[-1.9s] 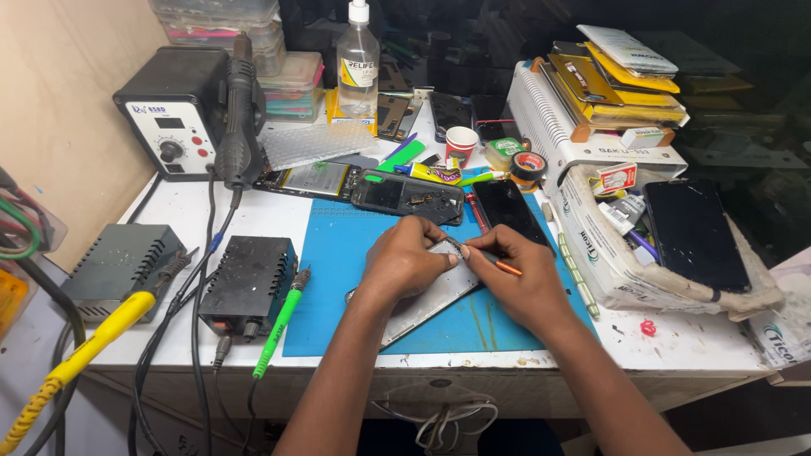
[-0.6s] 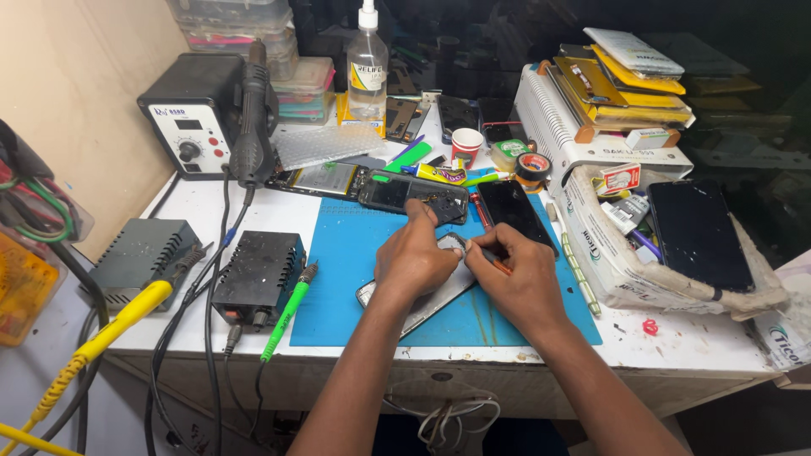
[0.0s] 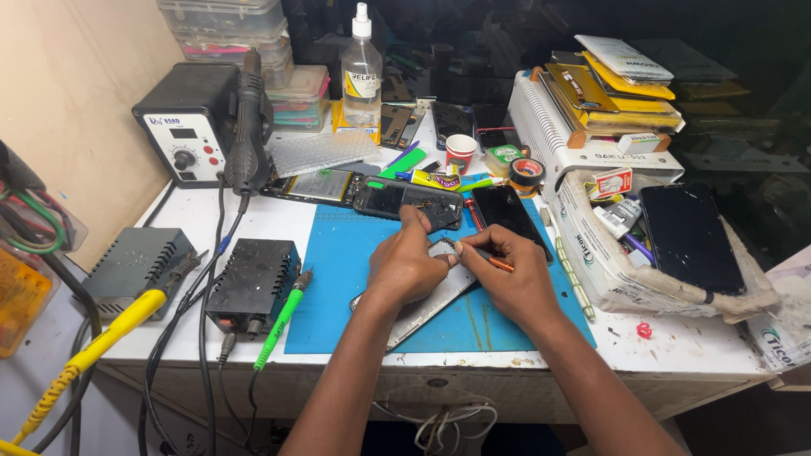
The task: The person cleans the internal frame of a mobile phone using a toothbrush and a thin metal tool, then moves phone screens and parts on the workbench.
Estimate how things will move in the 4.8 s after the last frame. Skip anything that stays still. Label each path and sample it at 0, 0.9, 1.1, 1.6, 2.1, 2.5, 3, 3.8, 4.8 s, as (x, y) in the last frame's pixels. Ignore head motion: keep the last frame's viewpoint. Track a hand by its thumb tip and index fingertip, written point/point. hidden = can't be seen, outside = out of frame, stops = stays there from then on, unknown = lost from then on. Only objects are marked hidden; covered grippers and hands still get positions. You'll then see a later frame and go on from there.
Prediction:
silver phone frame: (424, 294) (442, 261) (433, 239) (419, 224) (423, 245) stops
thin orange-handled metal tool: (483, 255) (526, 243) (531, 238) (517, 248) (525, 292) (518, 302) (516, 302) (497, 308) (503, 305)
left hand: (456, 260)/(420, 228) (456, 232)/(422, 194) (412, 263)/(359, 265) (451, 231)/(421, 215) (449, 255)/(407, 209) (445, 249)/(403, 213) (446, 252)/(398, 214) (444, 250)/(403, 211) (439, 246)/(395, 213)
right hand: (462, 250)/(462, 249) (489, 247)/(502, 236) (497, 241)/(512, 232) (480, 261)/(498, 245) (508, 277)/(496, 263) (495, 294)/(497, 292) (495, 291)/(498, 293) (475, 299)/(487, 297) (484, 300)/(488, 289)

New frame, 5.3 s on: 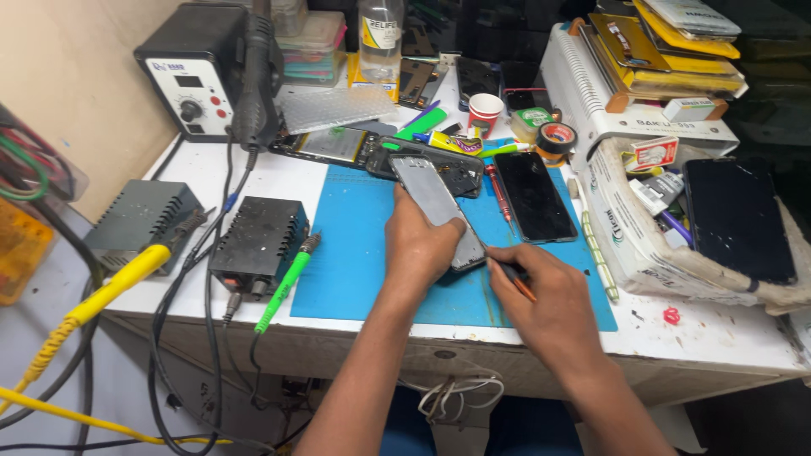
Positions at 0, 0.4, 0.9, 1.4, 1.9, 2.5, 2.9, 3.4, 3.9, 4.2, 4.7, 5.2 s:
thin orange-handled metal tool: (509, 272) (508, 263) (508, 260) (524, 276) (535, 285) (525, 284) (519, 281) (540, 280) (528, 288) (519, 282) stops
right hand: (490, 269)/(496, 252) (490, 259)/(494, 245) (488, 255)/(493, 243) (500, 268)/(504, 258) (511, 269)/(511, 264) (502, 274)/(507, 266) (496, 271)/(502, 262) (511, 267)/(515, 262) (508, 277)/(512, 275) (499, 271)/(505, 270) (502, 267)/(510, 265) (500, 263)/(508, 262)

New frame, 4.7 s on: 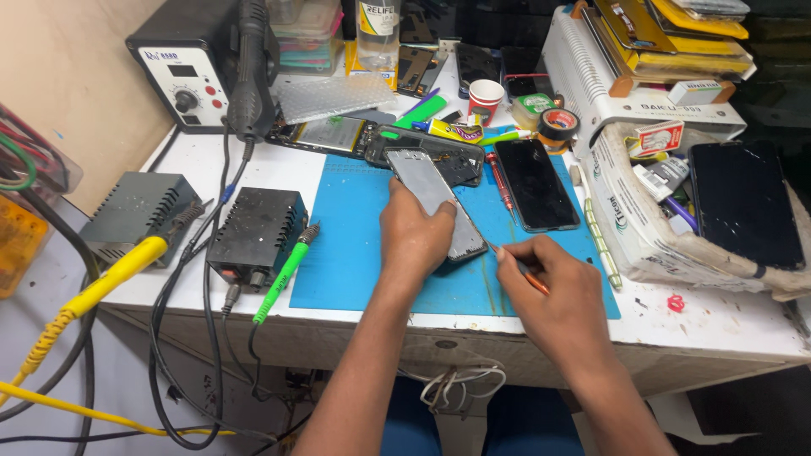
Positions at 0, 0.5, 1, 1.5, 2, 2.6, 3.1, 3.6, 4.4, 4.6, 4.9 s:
thin orange-handled metal tool: (521, 269) (519, 264) (519, 259) (512, 245) (537, 265) (526, 236) (528, 243) (521, 247) (526, 245) (524, 254) (523, 231)
right hand: (501, 254)/(509, 252) (499, 250)/(507, 249) (496, 244)/(505, 246) (493, 232)/(500, 235) (510, 255)/(508, 245) (494, 237)/(498, 230) (503, 234)/(502, 233) (492, 240)/(496, 237) (499, 238)/(501, 239) (499, 245)/(501, 246) (496, 222)/(498, 221)

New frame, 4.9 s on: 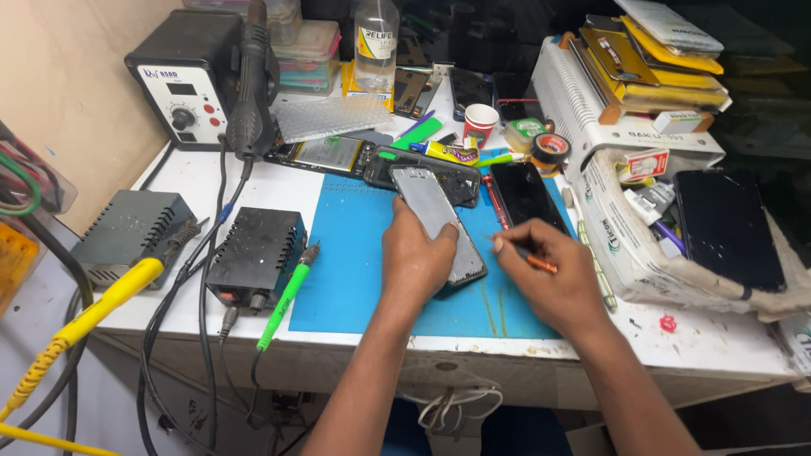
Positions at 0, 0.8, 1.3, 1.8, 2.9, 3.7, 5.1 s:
silver phone frame: (438, 225) (434, 227) (435, 225) (437, 227) (438, 219) (428, 216) (422, 212)
thin orange-handled metal tool: (523, 255) (501, 283) (512, 279) (518, 283) (519, 241) (634, 318) hidden
white and green toothbrush: (590, 256) (590, 256) (590, 256) (590, 256) (590, 256) (590, 256) (500, 282)
left hand: (451, 221)/(412, 199) (447, 226)/(409, 207) (446, 226)/(413, 209) (449, 226)/(413, 207) (453, 217)/(411, 194) (444, 213)/(413, 194) (435, 206)/(406, 182)
right hand: (497, 245)/(499, 245) (480, 268)/(489, 266) (490, 260)/(495, 268) (498, 268)/(502, 275) (477, 245)/(489, 228) (585, 281)/(573, 287) (515, 311)/(504, 274)

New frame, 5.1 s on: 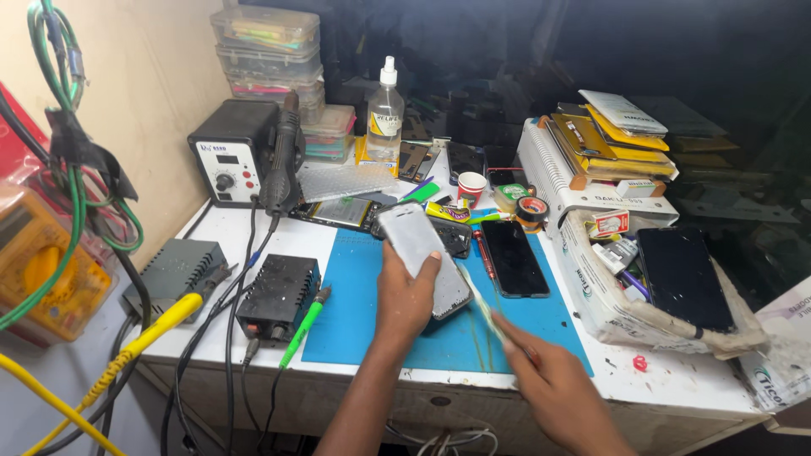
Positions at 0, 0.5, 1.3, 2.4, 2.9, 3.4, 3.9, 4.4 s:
thin orange-handled metal tool: hidden (566, 427) (556, 375) (559, 446) (560, 349) (593, 304) (561, 308) (504, 300)
white and green toothbrush: (494, 323) (501, 344) (501, 305) (479, 371) (516, 295) (570, 281) (564, 285) (564, 285)
left hand: (436, 256)/(412, 236) (435, 248)/(414, 229) (435, 250)/(419, 233) (425, 240)/(415, 225) (427, 244)/(424, 230) (429, 250)/(419, 239) (430, 258)/(401, 247) (429, 257)/(399, 249)
right hand: (508, 348)/(498, 316) (536, 398)/(526, 359) (527, 357)/(524, 317) (518, 417)/(500, 384) (535, 344)/(530, 307) (575, 296)/(583, 274) (580, 283)/(550, 307) (482, 300)/(480, 294)

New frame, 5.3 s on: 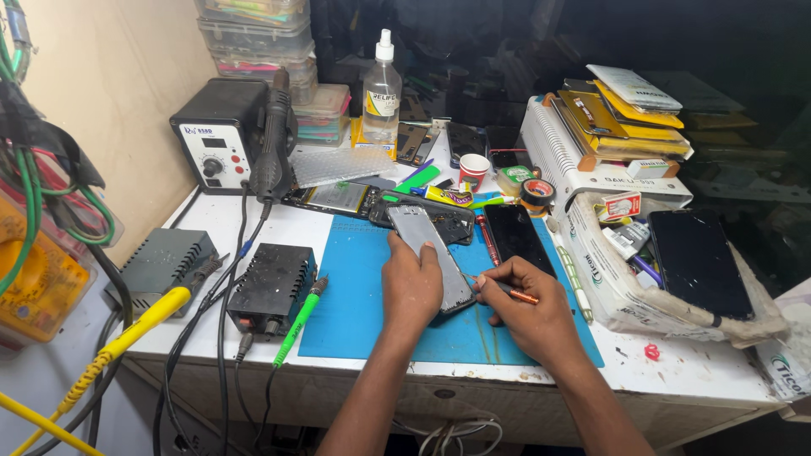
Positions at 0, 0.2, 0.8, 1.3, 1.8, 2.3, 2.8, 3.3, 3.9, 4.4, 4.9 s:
silver phone frame: (432, 260) (433, 260) (431, 260) (432, 260) (430, 258) (429, 261) (430, 262) (432, 258) (419, 247) (413, 247) (434, 255)
thin orange-handled metal tool: (503, 289) (502, 288) (509, 296) (508, 298) (524, 281) (561, 224) (562, 220) (539, 257) (548, 322) (545, 291) (541, 309)
white and green toothbrush: (572, 271) (572, 271) (572, 271) (572, 271) (572, 271) (572, 271) (548, 258) (524, 244) (511, 309) (526, 262) (572, 269)
left hand: (427, 244)/(394, 235) (427, 244)/(394, 235) (427, 243)/(393, 234) (426, 243)/(394, 234) (426, 244)/(395, 235) (426, 245)/(393, 234) (427, 244)/(402, 235) (430, 240)/(418, 236) (408, 227)/(396, 217) (405, 230)/(392, 222) (432, 237)/(410, 229)
right hand: (481, 283)/(481, 284) (482, 282)/(481, 283) (485, 290)/(491, 292) (482, 291)/(489, 291) (500, 275)/(500, 265) (565, 251)/(556, 235) (559, 244)/(552, 230) (528, 250)/(536, 234) (502, 314)/(525, 310) (527, 278)/(535, 269) (519, 288)/(508, 272)

